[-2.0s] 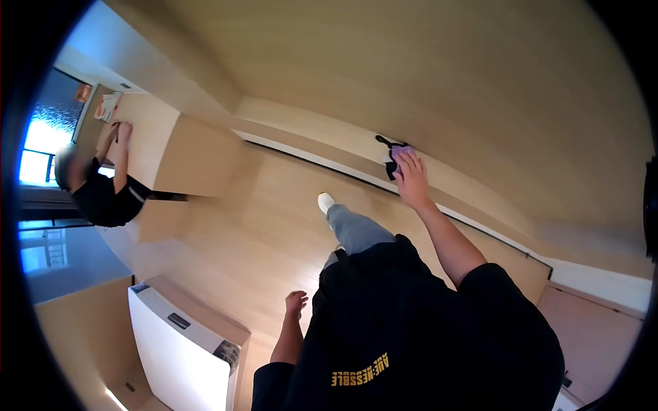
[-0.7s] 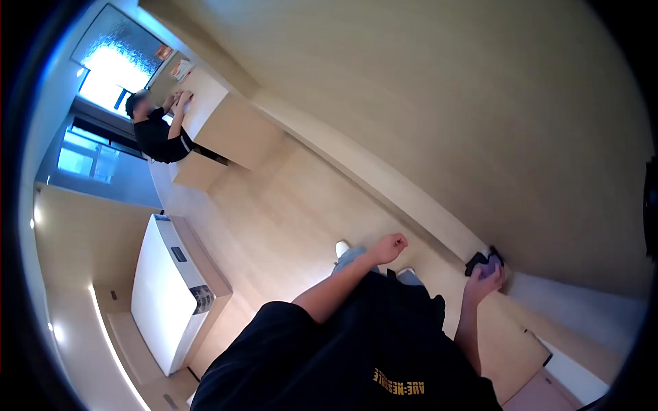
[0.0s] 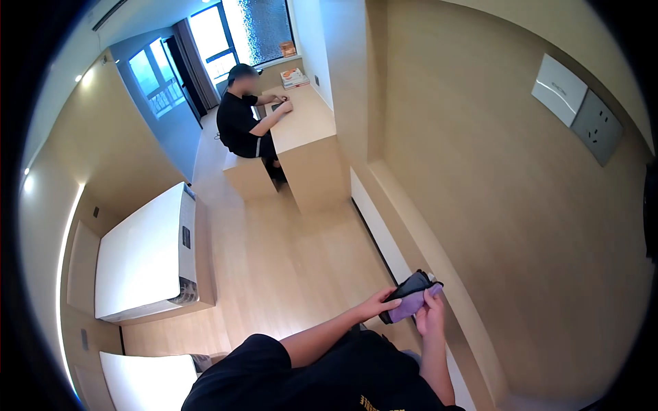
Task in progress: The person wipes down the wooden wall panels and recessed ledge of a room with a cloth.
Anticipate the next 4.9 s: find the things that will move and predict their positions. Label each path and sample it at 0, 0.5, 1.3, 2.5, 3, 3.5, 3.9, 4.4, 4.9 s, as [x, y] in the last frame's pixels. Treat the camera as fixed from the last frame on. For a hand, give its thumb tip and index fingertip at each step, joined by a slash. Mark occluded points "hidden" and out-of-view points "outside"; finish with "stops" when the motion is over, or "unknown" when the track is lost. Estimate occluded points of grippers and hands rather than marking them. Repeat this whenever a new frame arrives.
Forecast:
purple cloth with black trim: [410, 298] [429, 321] [462, 320] [468, 313] [459, 307] [461, 309] [459, 306] [464, 321] [454, 323]
left hand: [400, 300]/[403, 290] [414, 324]/[415, 320] [454, 332]/[459, 324] [466, 311]/[467, 308] [450, 298]/[439, 306] [458, 305]/[452, 317] [454, 301]/[457, 303] [460, 312]/[461, 308] [467, 308]/[468, 306]
right hand: [429, 290]/[427, 283] [440, 319]/[441, 309] [462, 326]/[456, 321] [472, 318]/[468, 313] [468, 317]/[464, 319] [454, 319]/[462, 308] [467, 315]/[486, 302] [480, 321]/[471, 312] [453, 319]/[443, 315]

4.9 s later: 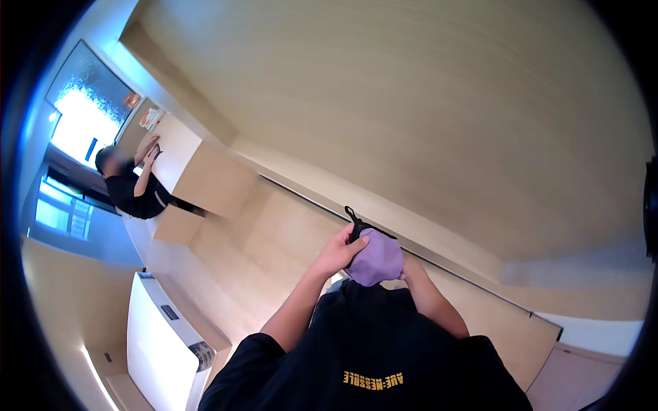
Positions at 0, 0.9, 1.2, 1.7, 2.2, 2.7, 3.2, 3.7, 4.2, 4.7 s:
purple cloth with black trim: [374, 256] [497, 285] [477, 258] [411, 224] [473, 255] [427, 235] [322, 185] [421, 230] [477, 255] [391, 214]
left hand: [369, 238]/[372, 233] [379, 225]/[377, 222] [369, 234]/[373, 213] [368, 235]/[371, 211] [372, 235]/[369, 211] [359, 234]/[362, 216] [292, 205]/[293, 192] [327, 210]/[329, 197] [329, 204]/[321, 185] [281, 186]/[277, 164]
right hand: [376, 248]/[365, 249] [475, 279]/[489, 272] [467, 256]/[483, 251] [399, 241]/[407, 221] [469, 272]/[475, 254] [403, 248]/[429, 229] [310, 203]/[317, 179] [414, 241]/[421, 227] [471, 261]/[483, 250] [381, 216]/[395, 205]

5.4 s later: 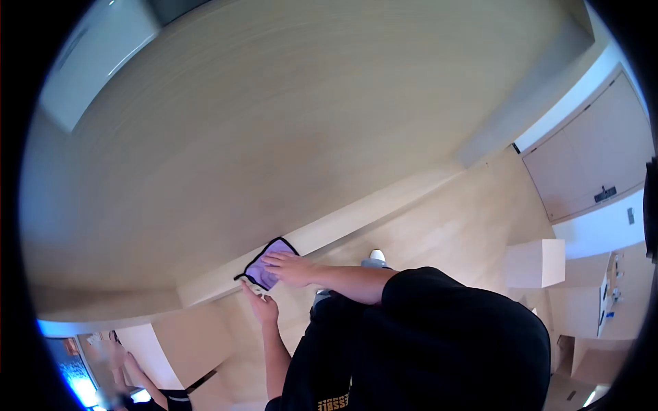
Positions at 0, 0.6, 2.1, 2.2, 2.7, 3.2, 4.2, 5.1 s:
purple cloth with black trim: [270, 264] [428, 178] [174, 299] [175, 301] [259, 264] [410, 203] [280, 273] [281, 269]
left hand: [265, 297]/[242, 280] [250, 286]/[221, 285] [277, 372]/[278, 370] [277, 374]/[280, 372] [228, 319]/[236, 316] [210, 298]/[230, 293] [218, 296]/[240, 305] [220, 297]/[245, 304]
right hand: [277, 278]/[267, 266] [431, 183]/[428, 169] [182, 309]/[166, 298] [182, 310]/[166, 299] [271, 274]/[252, 269] [408, 213]/[411, 197] [276, 291]/[273, 270] [279, 289]/[273, 269]

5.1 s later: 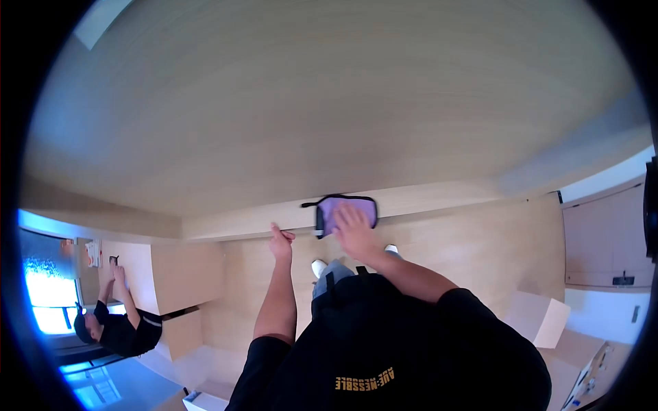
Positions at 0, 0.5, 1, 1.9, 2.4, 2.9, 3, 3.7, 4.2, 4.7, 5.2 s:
purple cloth with black trim: [345, 214] [386, 208] [382, 205] [432, 199] [303, 217] [388, 203] [428, 198] [340, 212] [256, 223] [248, 227] [261, 226]
left hand: [272, 224]/[292, 238] [271, 224]/[292, 239] [271, 221]/[295, 234] [272, 223]/[295, 235] [275, 224]/[293, 238] [273, 225]/[295, 237] [272, 224]/[295, 236] [276, 224]/[296, 236] [269, 248]/[278, 249] [251, 241]/[255, 243] [249, 235]/[247, 229]
right hand: [336, 231]/[338, 211] [391, 224]/[386, 208] [377, 219]/[377, 201] [430, 207]/[436, 189] [278, 230]/[298, 208] [396, 214]/[392, 198] [432, 207]/[432, 191] [340, 222]/[340, 203] [261, 237]/[253, 217] [256, 245]/[243, 223] [254, 244]/[252, 219]

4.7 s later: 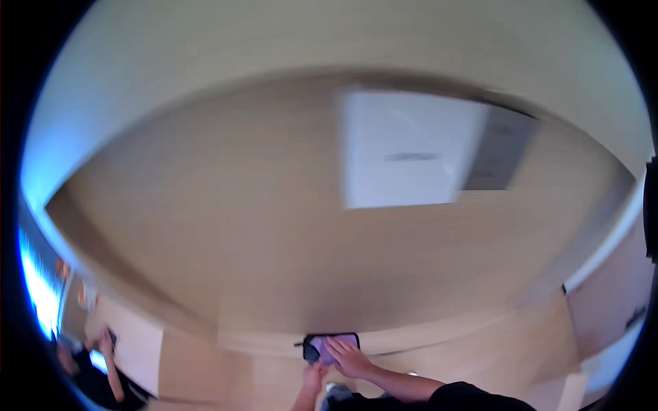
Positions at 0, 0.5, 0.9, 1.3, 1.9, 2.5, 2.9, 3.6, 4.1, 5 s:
purple cloth with black trim: [331, 347] [358, 347] [437, 352] [454, 351] [492, 335] [506, 314] [554, 260] [557, 218] [475, 322] [460, 344]
left hand: [320, 359]/[322, 361] [341, 355]/[336, 350] [425, 345]/[422, 342] [429, 354]/[427, 349] [482, 338]/[486, 334] [515, 313]/[511, 306] [566, 291]/[564, 285] [550, 260]/[548, 229] [484, 328]/[479, 318] [446, 343]/[456, 337]
right hand: [336, 364]/[327, 343] [355, 363]/[359, 341] [434, 352]/[447, 333] [465, 363]/[466, 353] [488, 360]/[487, 345] [562, 289]/[578, 274] [557, 288]/[572, 271] [567, 267]/[582, 255] [571, 270]/[586, 254] [522, 314]/[525, 306]

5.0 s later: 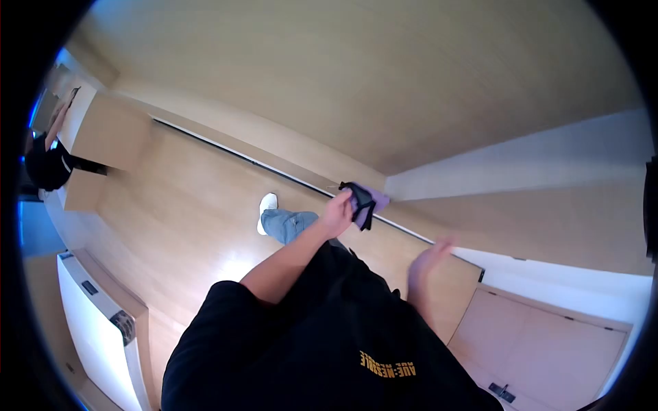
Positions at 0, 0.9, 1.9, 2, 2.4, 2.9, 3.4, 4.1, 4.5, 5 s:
purple cloth with black trim: [363, 203] [317, 215] [276, 140] [249, 129] [184, 102] [145, 89] [126, 83] [112, 82] [105, 65] hidden
left hand: [349, 191]/[363, 192] [285, 203]/[302, 207] [221, 193]/[230, 193] [206, 183]/[214, 183] [146, 200]/[153, 196] [119, 153]/[126, 152] [108, 127]/[116, 123] [89, 108]/[96, 108] [91, 112]/[97, 113] [86, 124]/[90, 125]
right hand: [443, 237]/[451, 236] [343, 203]/[328, 201] [267, 167]/[269, 131] [245, 154]/[243, 120] [188, 125]/[181, 95] [144, 105]/[144, 83] [124, 92]/[123, 77] [121, 65]/[119, 71] [98, 68]/[106, 66] unknown

